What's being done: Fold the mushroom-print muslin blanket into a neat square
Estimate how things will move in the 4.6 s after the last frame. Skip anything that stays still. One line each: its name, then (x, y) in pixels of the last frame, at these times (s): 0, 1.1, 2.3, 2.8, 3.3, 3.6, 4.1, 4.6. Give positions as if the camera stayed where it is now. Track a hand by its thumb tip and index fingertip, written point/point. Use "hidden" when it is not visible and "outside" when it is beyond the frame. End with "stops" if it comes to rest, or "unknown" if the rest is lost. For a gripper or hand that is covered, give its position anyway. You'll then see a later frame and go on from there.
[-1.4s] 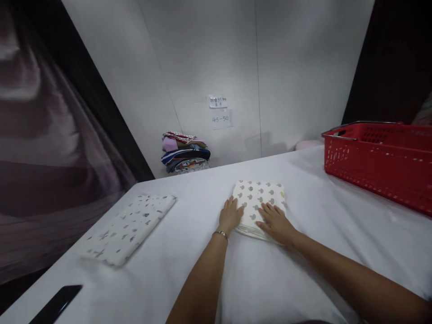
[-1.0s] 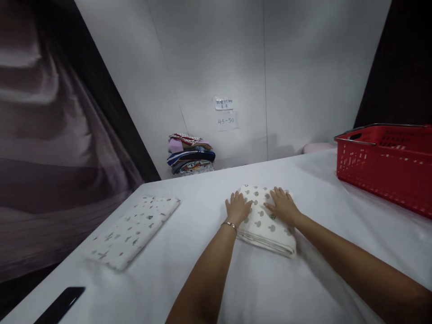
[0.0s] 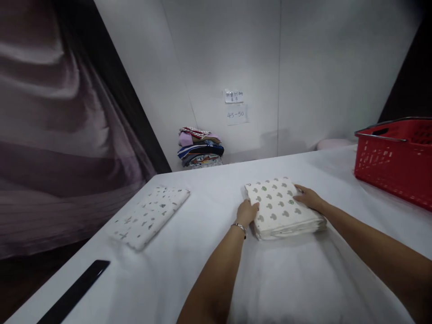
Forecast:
left hand: (257, 203)/(251, 204) (252, 193)/(251, 186) (245, 193)/(248, 183) (246, 186)/(247, 181) (266, 202)/(262, 193) (264, 207)/(258, 196) (267, 219)/(263, 210) unknown
right hand: (295, 194)/(294, 180) (256, 197)/(255, 190) (281, 195)/(279, 189) (280, 194)/(277, 186) (286, 195)/(285, 188) (311, 203)/(309, 205) (309, 211)/(318, 218) (309, 214)/(319, 221)

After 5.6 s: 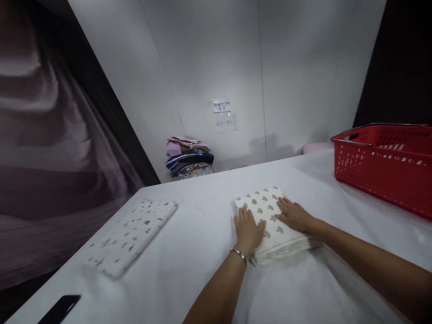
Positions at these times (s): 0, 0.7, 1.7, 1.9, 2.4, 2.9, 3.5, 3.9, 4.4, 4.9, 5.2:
left hand: (263, 220)/(250, 209) (256, 205)/(244, 198) (251, 212)/(239, 211) (254, 213)/(241, 211) (261, 221)/(247, 214) unknown
right hand: (277, 215)/(275, 204) (265, 198)/(266, 190) (288, 211)/(288, 206) (288, 203)/(292, 192) (273, 212)/(270, 199) (256, 212)/(252, 202) (257, 212)/(251, 206) (261, 201)/(258, 195) stops

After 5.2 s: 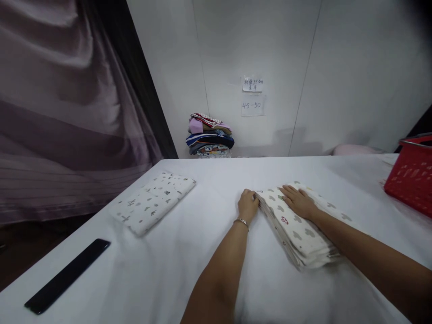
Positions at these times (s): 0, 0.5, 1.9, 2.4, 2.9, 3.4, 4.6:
left hand: (255, 199)/(258, 197) (256, 198)/(259, 192) (260, 209)/(260, 209) (274, 226)/(276, 227) (279, 223)/(277, 221) (281, 224)/(285, 222) (268, 217)/(271, 214)
right hand: (284, 196)/(279, 189) (266, 202)/(263, 193) (285, 240)/(278, 220) (286, 250)/(277, 226) (286, 250)/(277, 225) (288, 248)/(279, 225) (279, 209)/(275, 198)

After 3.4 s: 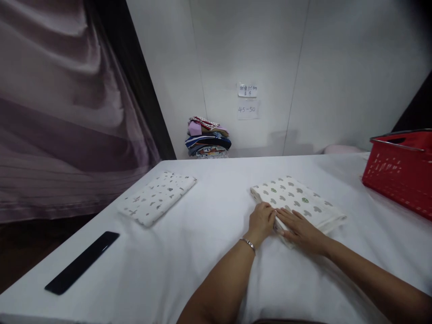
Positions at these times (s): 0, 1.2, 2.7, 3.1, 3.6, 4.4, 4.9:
left hand: (273, 211)/(276, 210) (262, 207)/(265, 204) (269, 208)/(262, 198) (269, 210)/(270, 204) (278, 215)/(275, 215) (285, 223)/(284, 227) (296, 231)/(290, 237)
right hand: (279, 230)/(271, 213) (272, 201)/(268, 192) (272, 202)/(268, 194) (272, 202)/(269, 194) (272, 202)/(268, 194) (271, 203)/(268, 196) (274, 214)/(269, 202)

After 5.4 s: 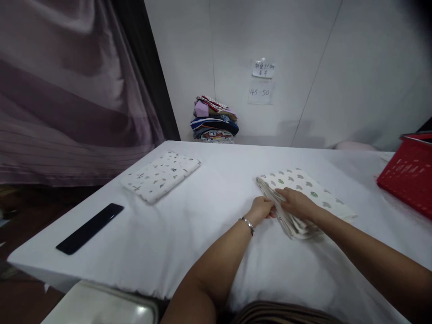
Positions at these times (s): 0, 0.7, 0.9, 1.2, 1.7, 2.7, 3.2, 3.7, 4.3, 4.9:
left hand: (274, 204)/(276, 206) (280, 207)/(280, 211) (281, 204)/(280, 210) (284, 200)/(279, 209) (282, 199)/(280, 209) (284, 205)/(281, 208) (279, 205)/(278, 207) unknown
right hand: (284, 201)/(275, 192) (283, 201)/(273, 192) (285, 199)/(277, 191) (284, 199)/(277, 196) (283, 198)/(279, 200) (286, 198)/(279, 197) (283, 211)/(281, 202) (294, 205)/(286, 205) (300, 204)/(292, 201) (296, 213)/(285, 207)

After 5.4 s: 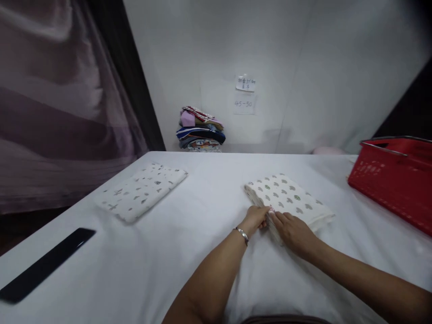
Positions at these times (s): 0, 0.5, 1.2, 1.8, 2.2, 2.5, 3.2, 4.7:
right hand: (281, 227)/(267, 218) (290, 244)/(273, 224) (269, 199)/(263, 190) (252, 188)/(249, 184) (252, 189)/(249, 184) (253, 188)/(249, 183) (258, 196)/(253, 189) (267, 226)/(264, 201)

